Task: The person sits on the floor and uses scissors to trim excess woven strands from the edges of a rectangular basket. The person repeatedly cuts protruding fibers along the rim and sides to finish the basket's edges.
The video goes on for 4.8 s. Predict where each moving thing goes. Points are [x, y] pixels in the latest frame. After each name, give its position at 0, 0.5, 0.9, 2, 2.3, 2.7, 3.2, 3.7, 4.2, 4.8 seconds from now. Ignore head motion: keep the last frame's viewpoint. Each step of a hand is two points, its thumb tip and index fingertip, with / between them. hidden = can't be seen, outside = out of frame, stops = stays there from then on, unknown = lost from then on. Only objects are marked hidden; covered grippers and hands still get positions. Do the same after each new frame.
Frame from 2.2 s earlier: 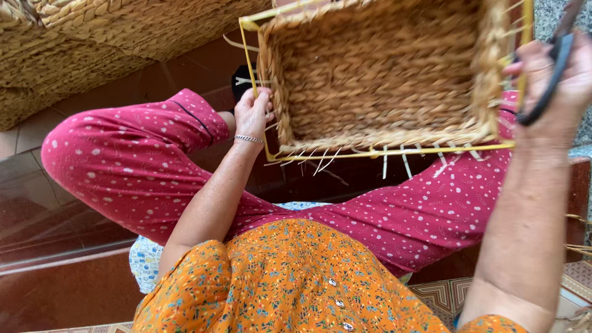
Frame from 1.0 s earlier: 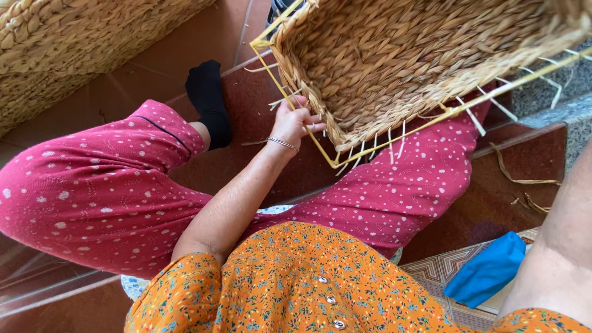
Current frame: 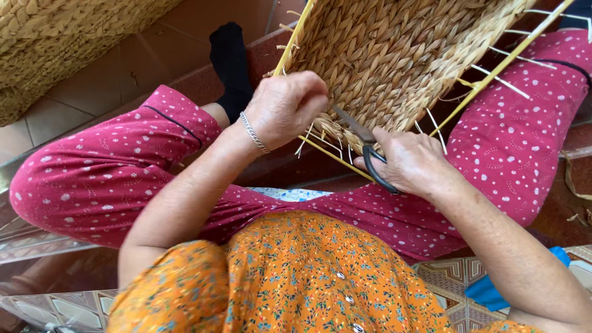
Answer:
unfinished woven basket with yellow wire frame: [407, 51] [407, 51] [395, 61] [399, 63] [400, 63] [400, 63] [410, 47] [414, 52] stops
large black-handled scissors: [368, 141] [363, 150] [358, 152] [358, 155] [351, 155] [363, 144] [334, 128] [332, 126] [328, 125] [325, 125]
left hand: [318, 103]/[315, 101] [274, 142]/[280, 142] [283, 122]/[299, 125] [274, 119]/[298, 123] [278, 116]/[298, 120] [274, 113]/[279, 111] [271, 77]/[278, 66] [277, 75]/[282, 72] stops
right hand: [357, 161]/[377, 141] [357, 168]/[366, 146] [355, 172]/[361, 147] [374, 171]/[360, 148] [363, 168]/[356, 149] [347, 157]/[354, 151] [342, 106]/[340, 145] [334, 106]/[319, 133] [329, 108]/[317, 137] [329, 105]/[313, 133]

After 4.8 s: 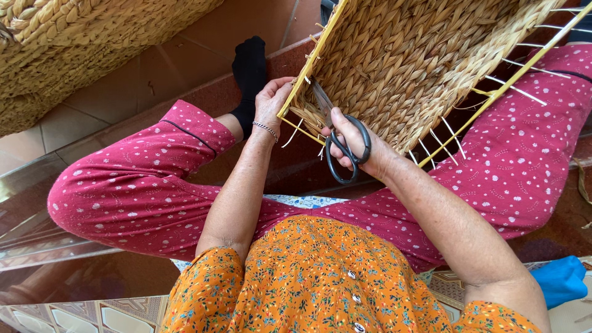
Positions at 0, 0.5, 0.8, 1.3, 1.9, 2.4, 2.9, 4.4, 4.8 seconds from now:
unfinished woven basket with yellow wire frame: [421, 57] [420, 58] [414, 69] [395, 70] stops
large black-handled scissors: [335, 128] [344, 128] [406, 107] [429, 159] [416, 183] [381, 164] [376, 161] [427, 192] [438, 195]
left hand: [290, 83]/[294, 81] [290, 84]/[295, 82] [285, 83]/[286, 76] [369, 136]/[374, 132] [366, 136]/[369, 133] [360, 127]/[363, 123] [361, 124]/[365, 122] [352, 133]/[359, 128] [389, 147]/[385, 147]
right hand: [337, 109]/[323, 136] [353, 111]/[333, 134] [409, 100]/[389, 114] [412, 189]/[437, 146] [397, 209]/[428, 176] [365, 179]/[394, 165] [359, 170]/[390, 170] [415, 228]/[439, 178] [438, 227]/[449, 181]

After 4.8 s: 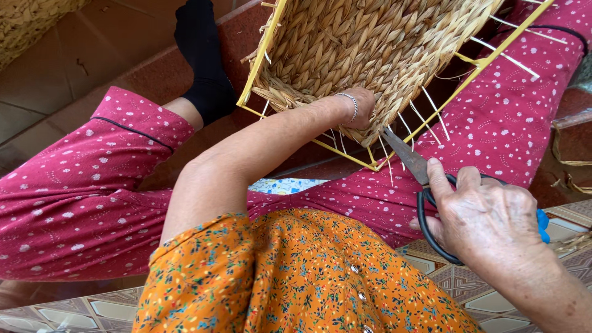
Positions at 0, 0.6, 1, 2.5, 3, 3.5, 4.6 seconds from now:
large black-handled scissors: [426, 179] [420, 172] [393, 156] [381, 148] [424, 151] [497, 87] [452, 94]
left hand: [365, 124]/[360, 124] [370, 130]/[363, 123] [359, 131]/[359, 122] [366, 133]/[358, 128] [356, 104]/[358, 94] [371, 97]/[380, 97] [355, 109]/[360, 103]
right hand: [426, 214]/[436, 163] [422, 212]/[434, 153] [391, 179]/[407, 150] [391, 165]/[397, 157] [429, 192]/[443, 142] [454, 103]/[477, 85] [439, 133]/[477, 77]

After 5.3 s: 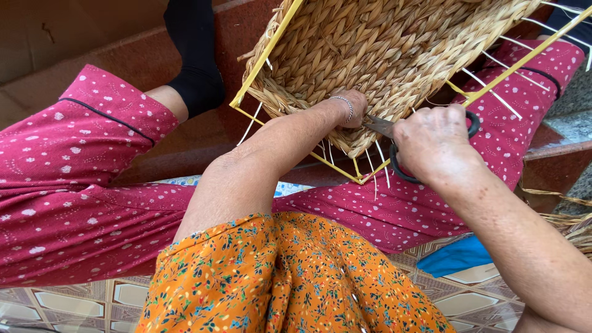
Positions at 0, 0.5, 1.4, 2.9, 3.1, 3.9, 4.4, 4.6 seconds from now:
unfinished woven basket with yellow wire frame: [377, 48] [377, 48] [377, 48] [484, 207] [573, 268] [499, 128] [543, 195] [515, 150]
large black-handled scissors: [398, 132] [387, 125] [401, 142] [502, 219] [482, 217] [476, 162] [460, 189] [460, 198]
left hand: [354, 121]/[356, 118] [353, 122]/[352, 117] [345, 112]/[337, 116] [412, 178]/[393, 177] [411, 217]/[403, 208] [291, 130]/[302, 110] [485, 109]/[519, 90] [477, 85]/[488, 71]
right hand: [411, 141]/[413, 139] [396, 132]/[399, 134] [405, 145]/[408, 145] [483, 230]/[485, 206] [455, 226]/[475, 203] [437, 180]/[468, 152] [426, 203]/[473, 182] [425, 210]/[482, 195]

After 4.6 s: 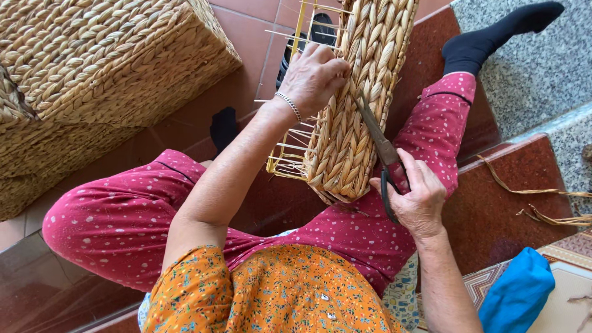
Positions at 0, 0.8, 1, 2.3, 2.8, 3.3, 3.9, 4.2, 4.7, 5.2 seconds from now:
large black-handled scissors: [388, 157] [385, 149] [382, 147] [399, 105] [391, 103] [433, 120] [410, 132] [417, 148] [408, 172] [400, 164]
left hand: [343, 82]/[344, 73] [347, 84]/[342, 82] [347, 78]/[341, 77] [360, 33]/[351, 42] [356, 18]/[347, 26] [258, 21]/[248, 16] [350, 107]/[349, 96] [356, 110]/[363, 102] [344, 113]/[354, 107] [354, 103]/[357, 103]
right hand: [372, 178]/[401, 148] [377, 174]/[395, 136] [377, 172]/[394, 136] [382, 131]/[417, 96] [378, 125]/[405, 91] [418, 132]/[435, 119] [388, 149]/[418, 127] [393, 169]/[428, 141] [398, 196]/[421, 165] [399, 189]/[411, 154]

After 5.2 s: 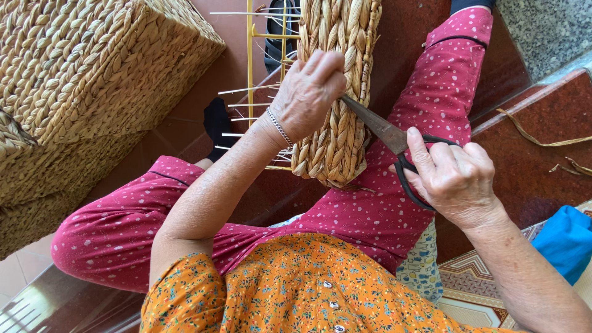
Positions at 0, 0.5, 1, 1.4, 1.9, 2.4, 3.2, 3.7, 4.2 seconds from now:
unfinished woven basket with yellow wire frame: [326, 69] [315, 58] [315, 58] [315, 58] [315, 58] [315, 58] [311, 41] [297, 31] [302, 24]
large black-handled scissors: [400, 143] [439, 84] outside outside outside outside outside outside [373, 100]
left hand: [334, 83]/[337, 83] outside outside outside outside outside outside [271, 3]/outside [304, 81]/[268, 20]
right hand: [403, 170]/[410, 131] [423, 114]/[433, 84] [369, 27]/outside [370, 30]/outside outside outside outside outside [361, 117]/[381, 81]

